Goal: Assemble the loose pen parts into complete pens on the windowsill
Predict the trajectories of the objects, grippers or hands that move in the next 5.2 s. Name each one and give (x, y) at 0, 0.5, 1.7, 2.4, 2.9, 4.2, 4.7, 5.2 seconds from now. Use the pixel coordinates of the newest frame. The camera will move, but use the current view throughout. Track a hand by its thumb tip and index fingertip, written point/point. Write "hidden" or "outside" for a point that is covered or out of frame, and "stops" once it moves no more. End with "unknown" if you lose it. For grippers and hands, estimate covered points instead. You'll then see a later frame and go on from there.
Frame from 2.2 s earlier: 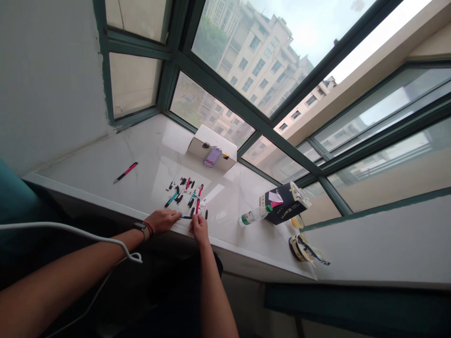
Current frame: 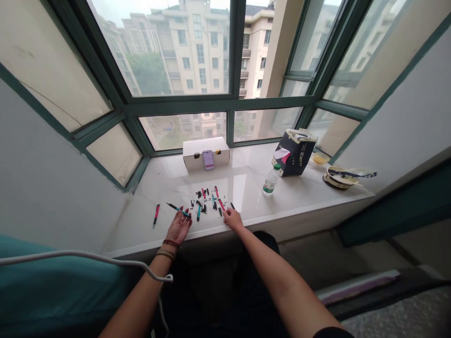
teal and black pen: (179, 210) (178, 220) (177, 223) (177, 222) (177, 222) (179, 221) stops
left hand: (181, 212)/(183, 208) (185, 218)/(183, 217) (171, 219)/(180, 218) (171, 219)/(181, 219) (170, 218)/(181, 219) (171, 218)/(182, 220) (175, 219)/(185, 221) (176, 218)/(185, 221)
right hand: (223, 212)/(225, 217) (223, 213)/(224, 217) (226, 206)/(226, 205) (209, 204)/(208, 202) (209, 198)/(204, 198) (200, 226)/(200, 225) (198, 224)/(197, 223) (198, 223)/(197, 222)

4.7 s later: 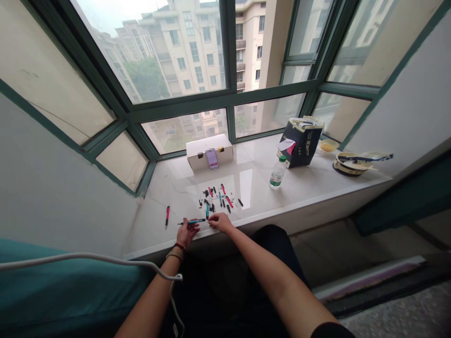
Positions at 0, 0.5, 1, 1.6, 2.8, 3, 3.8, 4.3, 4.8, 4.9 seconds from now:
right hand: (209, 222)/(208, 221) (209, 221)/(207, 220) (208, 222)/(207, 221) (208, 222)/(207, 220) (211, 214)/(211, 224) (211, 214)/(210, 225) (209, 223)/(208, 221) stops

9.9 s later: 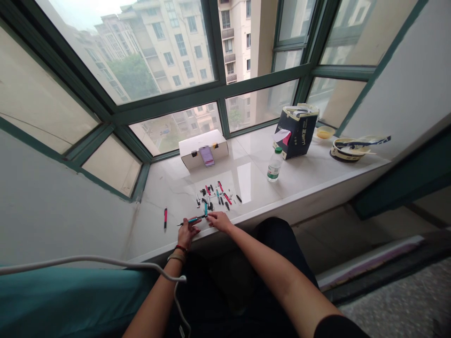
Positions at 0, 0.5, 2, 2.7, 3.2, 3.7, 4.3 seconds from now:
teal and black pen: (192, 221) (191, 221) (196, 226) (175, 222) (162, 219) stops
left hand: (186, 218)/(196, 218) (186, 218)/(196, 218) (197, 229)/(196, 228) unknown
right hand: (208, 218)/(205, 216) (206, 225)/(203, 219) (205, 220)/(207, 221) (206, 224)/(208, 223) (205, 228)/(208, 226) stops

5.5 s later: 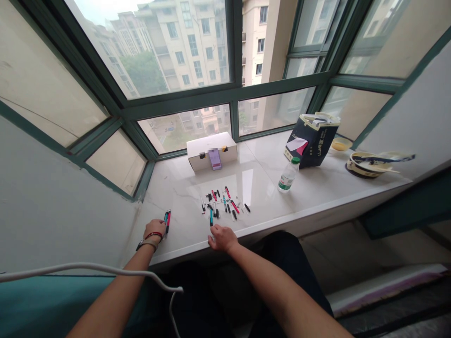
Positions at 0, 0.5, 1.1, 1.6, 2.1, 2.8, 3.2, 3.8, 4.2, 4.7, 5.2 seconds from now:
teal pen barrel with black grip: (211, 218) (211, 218) (211, 218) (211, 218) (211, 218) (211, 219) (209, 220) (195, 209) (202, 213) (203, 224) (205, 224)
left hand: (166, 224)/(165, 224) (166, 225)/(165, 225) (165, 221)/(163, 225) (200, 224)/(200, 223) (209, 223)/(206, 227) (211, 223)/(209, 224) (210, 224)/(209, 224) (197, 215)/(200, 215) (204, 219)/(202, 215) (208, 222)/(207, 222) (212, 223)/(210, 222)
right hand: (210, 238)/(213, 234) (210, 238)/(213, 234) (210, 237)/(212, 234) (210, 237)/(213, 234) (213, 235)/(214, 232) (236, 220)/(236, 222) (239, 215)/(240, 218) stops

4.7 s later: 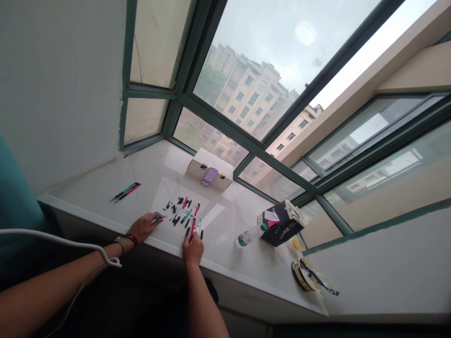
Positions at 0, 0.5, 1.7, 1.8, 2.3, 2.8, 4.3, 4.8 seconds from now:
right hand: (191, 238)/(189, 239) (190, 237)/(189, 239) (192, 229)/(191, 228) (192, 227)/(191, 225) (196, 221)/(194, 220) (196, 220)/(193, 220) (171, 216)/(169, 215) (168, 216)/(163, 216)

